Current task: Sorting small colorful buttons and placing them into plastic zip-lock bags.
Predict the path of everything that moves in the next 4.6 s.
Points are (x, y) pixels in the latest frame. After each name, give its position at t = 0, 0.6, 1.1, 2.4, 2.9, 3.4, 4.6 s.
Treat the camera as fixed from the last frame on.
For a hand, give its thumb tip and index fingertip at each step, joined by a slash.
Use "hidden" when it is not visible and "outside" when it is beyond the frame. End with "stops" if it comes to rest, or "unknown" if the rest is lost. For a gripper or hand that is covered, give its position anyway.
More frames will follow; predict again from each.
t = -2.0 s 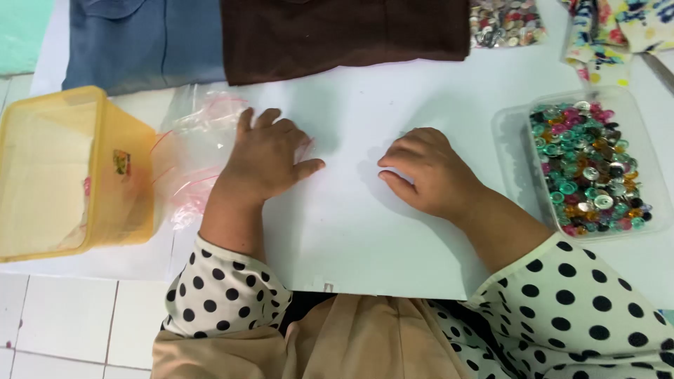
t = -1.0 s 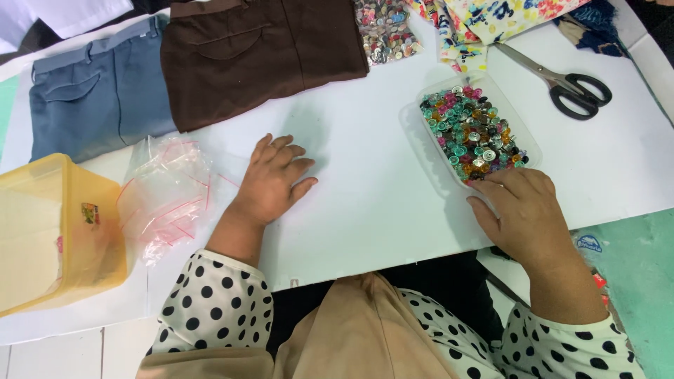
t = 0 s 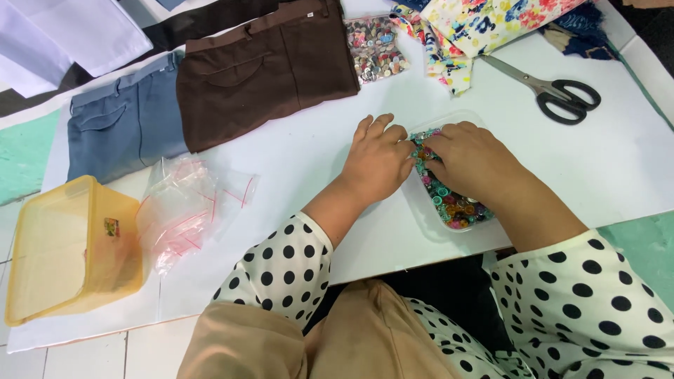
left hand: (410, 160)/(409, 151) (413, 159)/(415, 153) (363, 196)/(363, 194) (371, 207)/(371, 198) (445, 199)/(434, 174) (432, 182)/(433, 172) (305, 194)/(306, 186)
right hand: (432, 161)/(432, 148) (451, 161)/(448, 152) (438, 189)/(422, 188) (451, 170)/(439, 166) (454, 174)/(444, 171) (446, 175)/(443, 168) (379, 195)/(362, 200)

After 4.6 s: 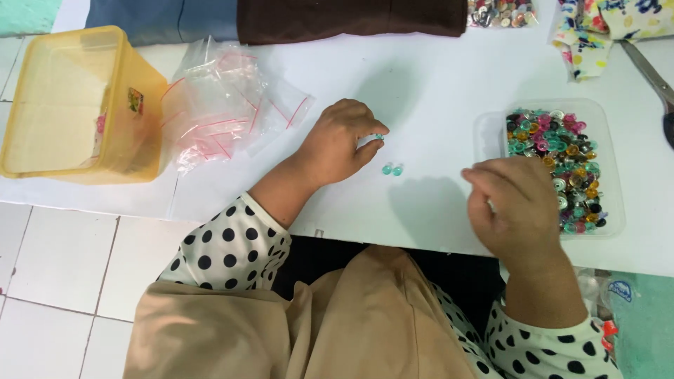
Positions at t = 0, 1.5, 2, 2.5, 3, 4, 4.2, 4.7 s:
left hand: (379, 141)/(386, 133) (422, 164)/(433, 155) (514, 149)/(514, 144) (503, 140)/(508, 143) (400, 130)/(405, 132) (366, 151)/(359, 153) (371, 153)/(366, 152) (393, 148)/(394, 144)
right hand: (486, 175)/(467, 174) (552, 180)/(549, 166) (541, 176)/(541, 161) (551, 175)/(545, 160) (572, 171)/(560, 170) (389, 146)/(382, 140) (392, 173)/(390, 169) (547, 211)/(545, 201)

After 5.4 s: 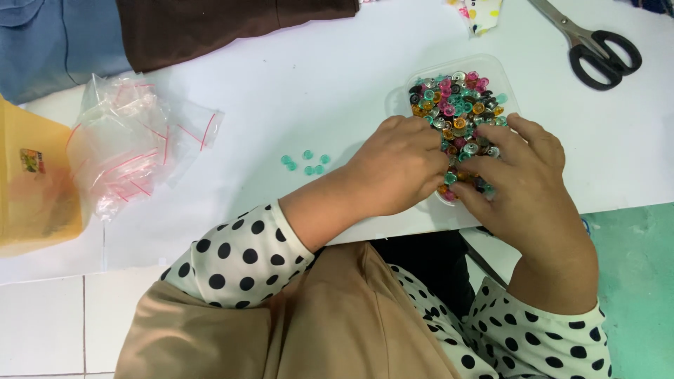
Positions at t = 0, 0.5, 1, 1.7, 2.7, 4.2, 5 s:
left hand: (441, 173)/(428, 173) (431, 160)/(438, 168) (291, 176)/(291, 170) (279, 135)/(280, 136) (294, 174)/(293, 153) (416, 107)/(414, 110) (366, 116)/(363, 115)
right hand: (459, 180)/(464, 170) (462, 172)/(463, 172) (456, 168)/(466, 162) (299, 143)/(296, 134) (324, 145)/(297, 143) (482, 97)/(465, 86) (408, 119)/(415, 107)

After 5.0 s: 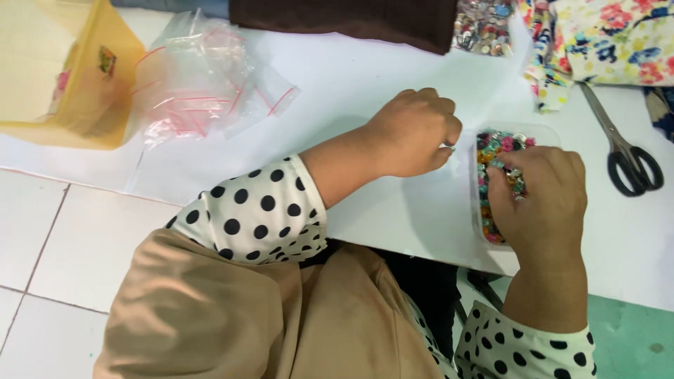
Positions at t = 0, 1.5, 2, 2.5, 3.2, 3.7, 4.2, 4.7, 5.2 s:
left hand: (443, 150)/(441, 148) (325, 152)/(342, 151) (334, 145)/(352, 148) (348, 169)/(357, 150) (358, 170)/(356, 149) (361, 169)/(357, 150) (356, 174)/(358, 148) (353, 178)/(345, 149) (351, 167)/(352, 149)
right hand: (488, 166)/(499, 159) (384, 146)/(363, 136) (384, 152)/(361, 146) (393, 155)/(373, 153) (375, 173)/(378, 160) (377, 168)/(375, 160) (374, 176)/(373, 156) (380, 175)/(373, 154) (380, 165)/(373, 160)

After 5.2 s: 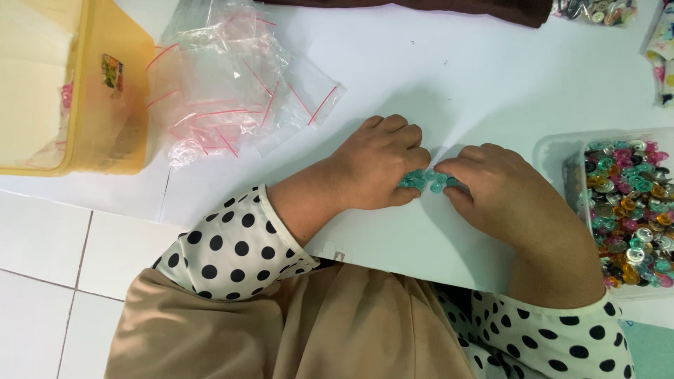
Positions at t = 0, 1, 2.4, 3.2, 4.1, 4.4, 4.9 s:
left hand: (411, 187)/(414, 165) (408, 262)/(422, 212) (588, 219)/(584, 209) (581, 198)/(578, 207) (624, 219)/(607, 234) (411, 212)/(419, 208) (401, 157)/(407, 154)
right hand: (449, 186)/(440, 179) (458, 243)/(458, 218) (634, 246)/(654, 234) outside outside (658, 249)/(667, 233) (496, 213)/(482, 220)

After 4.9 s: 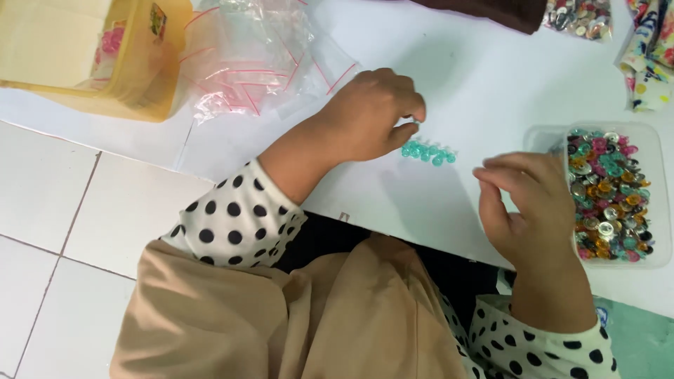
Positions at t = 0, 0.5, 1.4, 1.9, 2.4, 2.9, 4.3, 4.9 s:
left hand: (410, 125)/(416, 124) (397, 113)/(404, 112) (394, 123)/(403, 124) (397, 124)/(409, 131) (392, 128)/(414, 132) (396, 123)/(410, 130) (409, 144)/(416, 135) (401, 163)/(405, 132)
right hand: (490, 171)/(478, 173) (459, 119)/(450, 108) (466, 143)/(436, 131) (466, 146)/(437, 131) (466, 143)/(442, 132) (465, 145)/(439, 136) (442, 155)/(438, 146) (471, 125)/(453, 119)

